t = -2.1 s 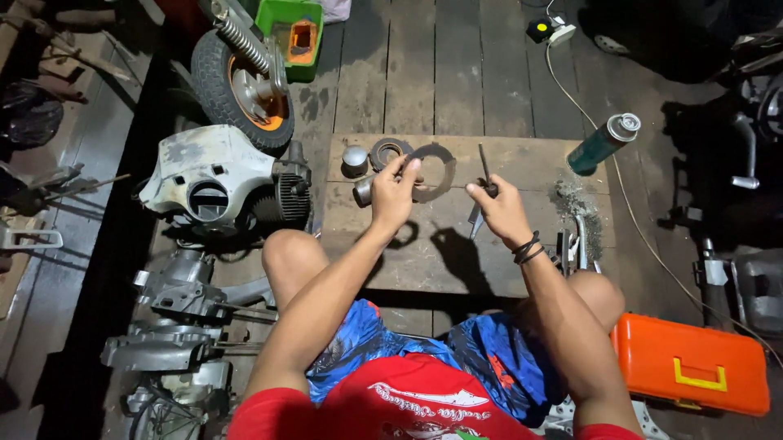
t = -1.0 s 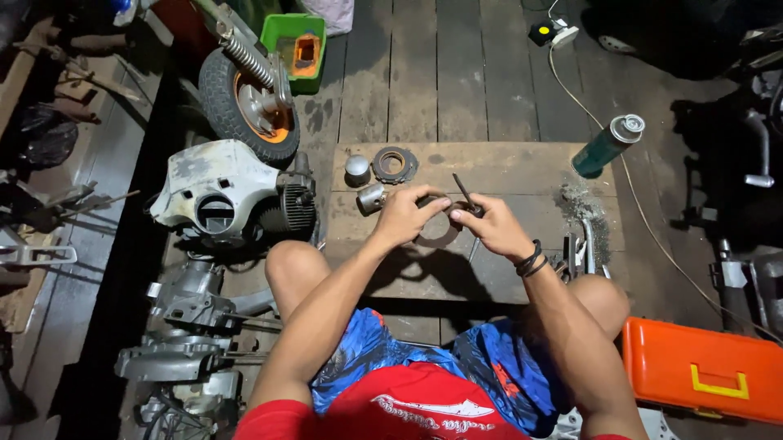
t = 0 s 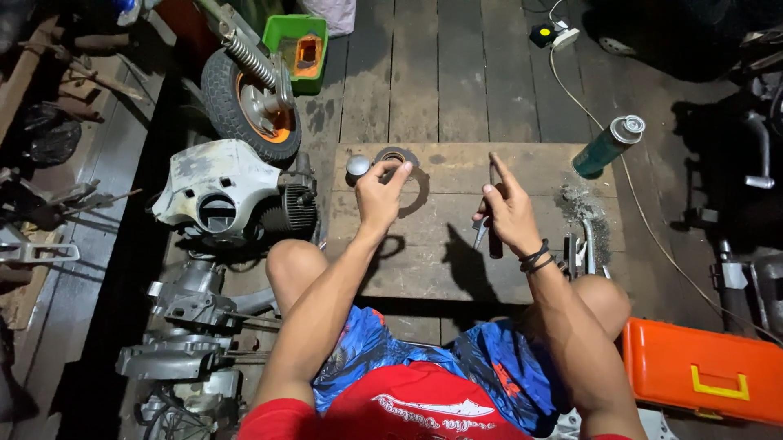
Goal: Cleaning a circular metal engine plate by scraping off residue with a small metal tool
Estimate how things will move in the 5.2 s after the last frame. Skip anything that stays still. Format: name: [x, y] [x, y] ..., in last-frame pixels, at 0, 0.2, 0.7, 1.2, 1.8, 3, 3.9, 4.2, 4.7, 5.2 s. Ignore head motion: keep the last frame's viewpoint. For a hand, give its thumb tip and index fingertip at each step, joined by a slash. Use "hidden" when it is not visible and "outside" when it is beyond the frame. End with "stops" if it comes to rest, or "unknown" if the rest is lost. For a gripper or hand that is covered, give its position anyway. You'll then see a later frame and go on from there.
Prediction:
brown ring-shaped clutch plate: [403, 191] [398, 188] [402, 190] [421, 210] [422, 215] [425, 220] stops
thin metal scraping tool: [493, 205] [486, 200] [478, 197] [459, 210] stops
left hand: [408, 166]/[404, 165] [405, 167]/[398, 164] [408, 169]/[403, 166] [421, 180]/[423, 186] [433, 198]/[432, 194] [439, 203]/[436, 204] [441, 212]/[440, 208] stops
right hand: [486, 186]/[490, 156] [479, 190]/[478, 164] [476, 194]/[469, 177] [457, 207]/[449, 193] [458, 211]/[447, 201] [452, 208]/[446, 201] [455, 209]/[454, 210] [459, 214]/[458, 215] stops

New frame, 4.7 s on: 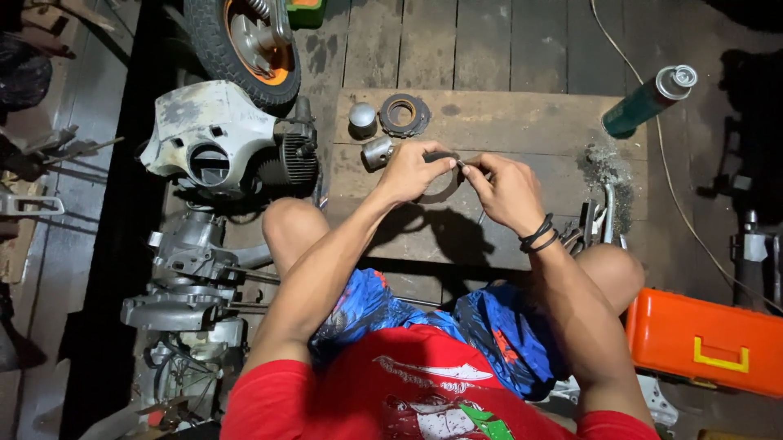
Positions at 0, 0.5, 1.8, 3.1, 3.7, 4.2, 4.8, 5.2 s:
brown ring-shaped clutch plate: [436, 177] [434, 179] [434, 162] [441, 164] stops
thin metal scraping tool: [472, 172] [471, 172] [485, 165] [488, 161] [495, 157] stops
left hand: [448, 168]/[449, 163] [451, 170]/[451, 163] [431, 133]/[431, 131] [460, 161]/[440, 149] [452, 151]/[443, 152] stops

